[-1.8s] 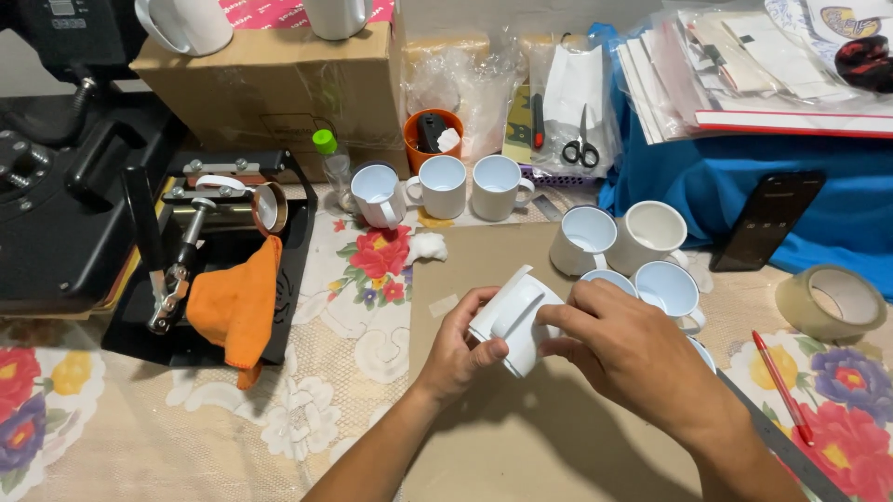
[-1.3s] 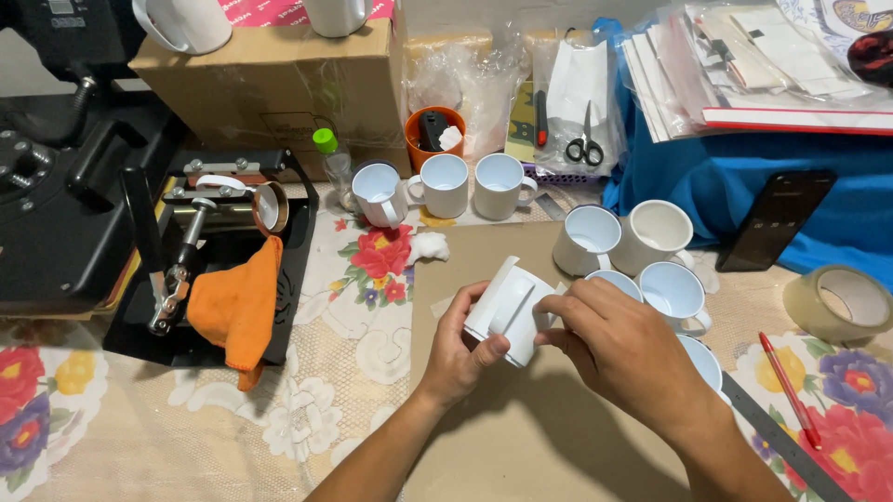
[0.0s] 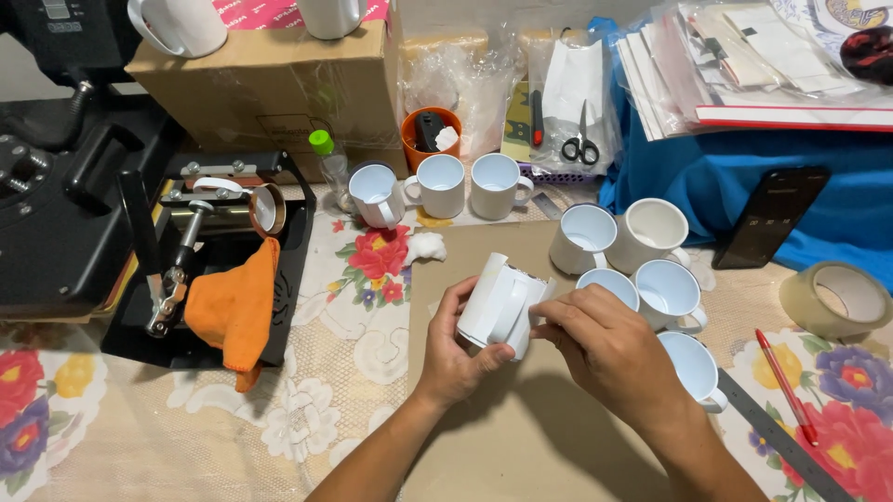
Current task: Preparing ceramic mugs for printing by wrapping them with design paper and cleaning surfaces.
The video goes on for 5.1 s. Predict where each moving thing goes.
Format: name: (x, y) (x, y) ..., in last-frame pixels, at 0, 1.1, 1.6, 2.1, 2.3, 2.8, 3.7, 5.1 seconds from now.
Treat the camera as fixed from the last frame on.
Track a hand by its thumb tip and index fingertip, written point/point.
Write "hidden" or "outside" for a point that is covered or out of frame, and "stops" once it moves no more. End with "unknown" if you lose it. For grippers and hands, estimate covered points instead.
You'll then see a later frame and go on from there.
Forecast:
left hand: (508, 351)/(486, 280) (514, 342)/(495, 285) (521, 340)/(500, 294) (521, 337)/(500, 291) (518, 336)/(500, 291) (530, 342)/(503, 290) (523, 339)/(496, 286) (521, 336)/(500, 291)
right hand: (538, 324)/(538, 312) (549, 309)/(544, 309) stops

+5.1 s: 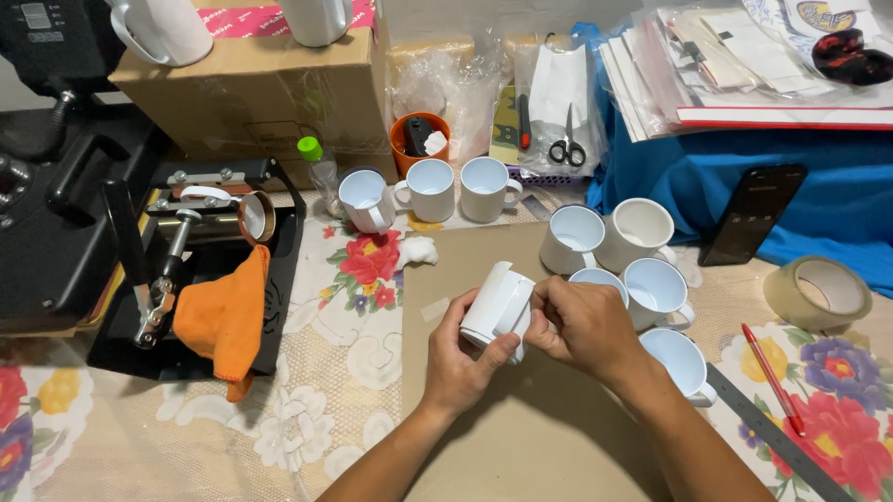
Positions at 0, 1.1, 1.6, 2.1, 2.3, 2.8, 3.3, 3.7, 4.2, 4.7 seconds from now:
left hand: (513, 338)/(492, 294) (518, 345)/(476, 282) (518, 342)/(481, 285) (508, 332)/(486, 290) (511, 335)/(477, 286) (520, 344)/(483, 287) (511, 337)/(490, 298) (500, 330)/(483, 295) (511, 339)/(478, 287) (505, 335)/(485, 296)
right hand: (538, 310)/(544, 309) (537, 307)/(532, 308) (529, 309)/(534, 312) (524, 307)/(535, 311) (535, 302)/(529, 301) (535, 312)/(536, 315) (533, 316)/(534, 319) (531, 310)/(526, 310) (540, 310)/(531, 317) (527, 319)/(527, 321)

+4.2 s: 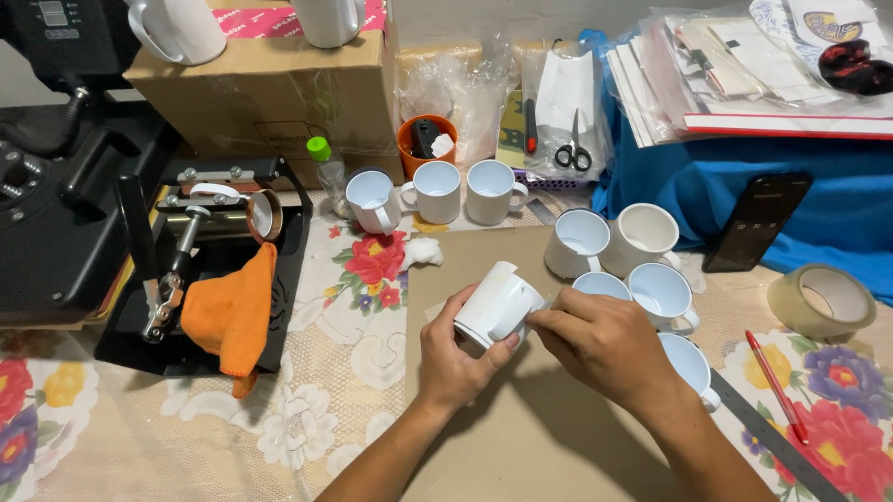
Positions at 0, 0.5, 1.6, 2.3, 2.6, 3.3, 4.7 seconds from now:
white ceramic mug: (501, 308) (500, 315) (499, 316) (504, 321) (502, 316) (504, 307) (552, 319)
printed design paper strip: (484, 300) (486, 303) (487, 304) (504, 325) (514, 334) (487, 293) (528, 308)
left hand: (516, 341)/(483, 289) (509, 337)/(489, 299) (510, 337)/(489, 300) (490, 314)/(497, 316) (482, 316)/(492, 308) (499, 323)/(492, 288) (504, 339)/(492, 300)
right hand: (545, 313)/(536, 320) (532, 322)/(531, 323) (532, 323)/(533, 322) (540, 329)/(535, 336) (541, 358)/(550, 344) (501, 378)/(563, 286) (564, 367)/(613, 266)

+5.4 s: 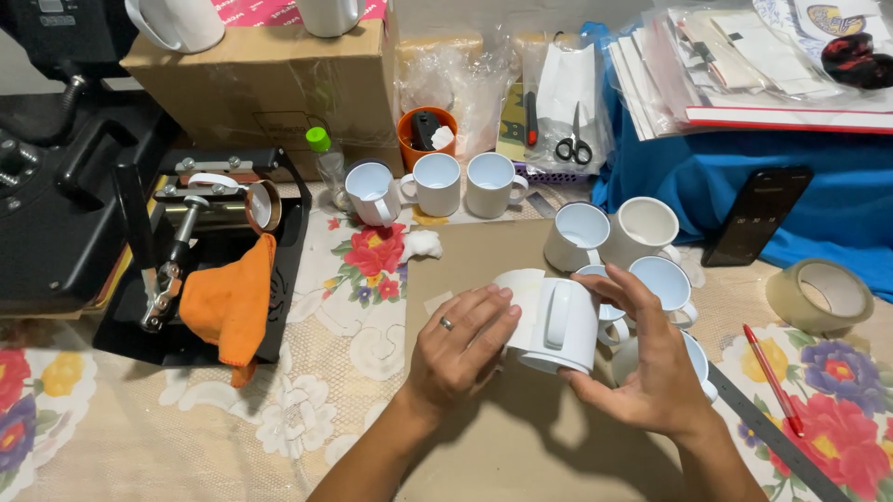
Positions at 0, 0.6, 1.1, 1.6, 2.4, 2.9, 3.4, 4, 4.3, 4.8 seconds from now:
white ceramic mug: (558, 325) (558, 334) (552, 334) (548, 335) (546, 335) (546, 337) (545, 336) (553, 331) (558, 345) (550, 351)
printed design paper strip: (522, 307) (513, 308) (507, 306) (503, 304) (502, 304) (502, 305) (502, 303) (464, 302) (439, 307) (448, 307)
left hand: (502, 341)/(515, 311) (511, 339)/(523, 322) (504, 338)/(519, 323) (502, 342)/(516, 323) (499, 339)/(516, 322) (500, 342)/(517, 324) (498, 342)/(515, 325) (450, 320)/(458, 289) (429, 276)/(423, 265) (404, 259)/(399, 253)
right hand: (566, 369)/(606, 267) (569, 377)/(596, 278) (562, 380)/(586, 284) (561, 380)/(578, 290) (563, 379)/(574, 294) (563, 383)/(572, 298) (563, 381)/(572, 297) (574, 381)/(613, 308) (581, 398)/(631, 316) (571, 406)/(622, 317)

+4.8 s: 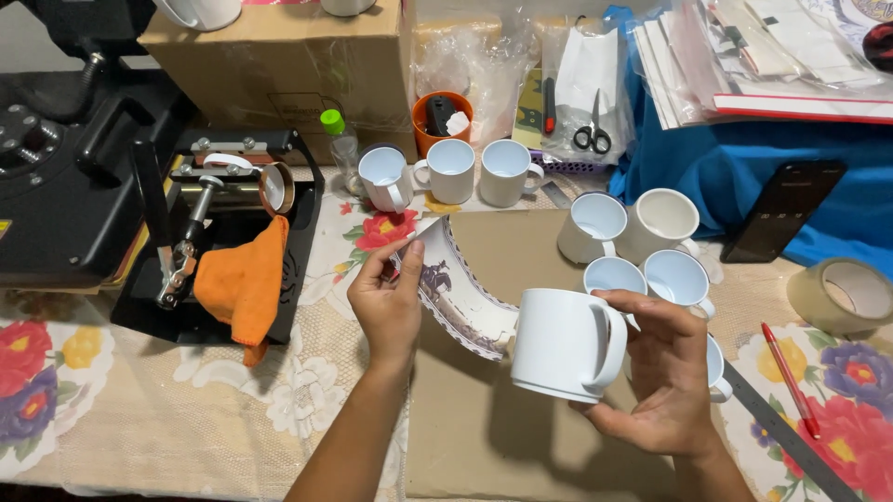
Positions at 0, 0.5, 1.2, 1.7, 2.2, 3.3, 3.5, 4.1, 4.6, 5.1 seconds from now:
white ceramic mug: (564, 344) (543, 347) (512, 317) (515, 349) stops
printed design paper strip: (460, 297) (406, 297) (359, 324) (364, 325) (364, 325) (364, 325) (360, 326) (385, 291) (433, 287) (457, 304)
small clear bottle with green cap: (342, 146) (342, 146) (342, 146) (342, 146) (333, 138) (452, 386) stops
left hand: (416, 247)/(411, 242) (341, 266)/(335, 272) (341, 348)/(285, 328) (368, 199)/(357, 185) (349, 149)/(317, 130) (436, 412)/(425, 343) (414, 347)/(392, 316) (436, 305)/(413, 287) (453, 284)/(454, 277) (470, 298)/(472, 287)
right hand: (582, 400)/(639, 312) (568, 387)/(610, 308) (551, 345)/(530, 302) (573, 375)/(552, 343) (534, 444)/(551, 425) (433, 309)/(439, 288) (426, 305)/(431, 288) (434, 287)/(432, 263) (478, 282)/(488, 246) (497, 301)/(521, 268)

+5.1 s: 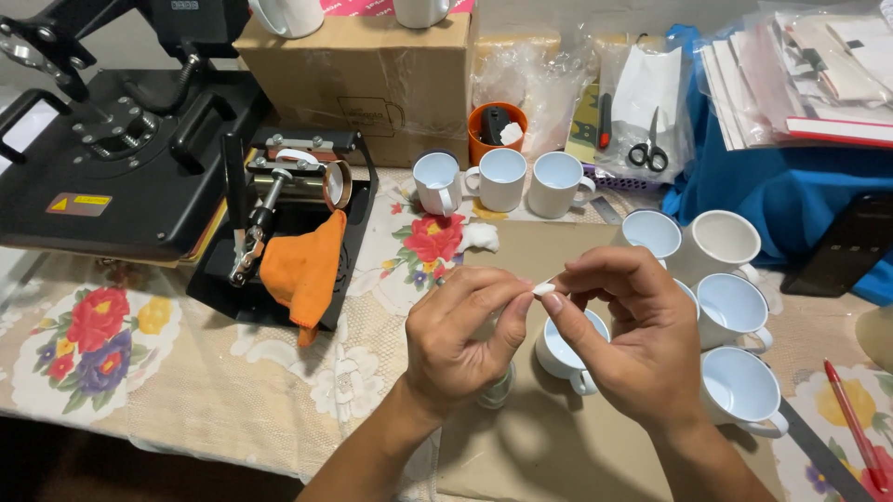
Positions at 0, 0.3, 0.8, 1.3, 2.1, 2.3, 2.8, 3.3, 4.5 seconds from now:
printed design paper strip: (519, 297) (520, 297) (511, 299) (520, 306) (534, 288) (536, 285) (541, 286) (535, 298) (529, 305)
left hand: (526, 296)/(527, 286) (524, 298)/(528, 286) (519, 295)/(523, 285) (516, 289)/(524, 285) (527, 298)/(545, 275) (532, 297)/(545, 276) (540, 296)/(550, 272) (531, 283)/(545, 269) (543, 284)/(547, 283)
right hand: (549, 302)/(575, 272) (551, 306)/(575, 276) (541, 305)/(568, 277) (549, 292)/(551, 270) (549, 278)/(554, 273) (548, 276)/(553, 267) (553, 272)/(559, 268) (549, 269)/(555, 264) (574, 266)/(583, 280)

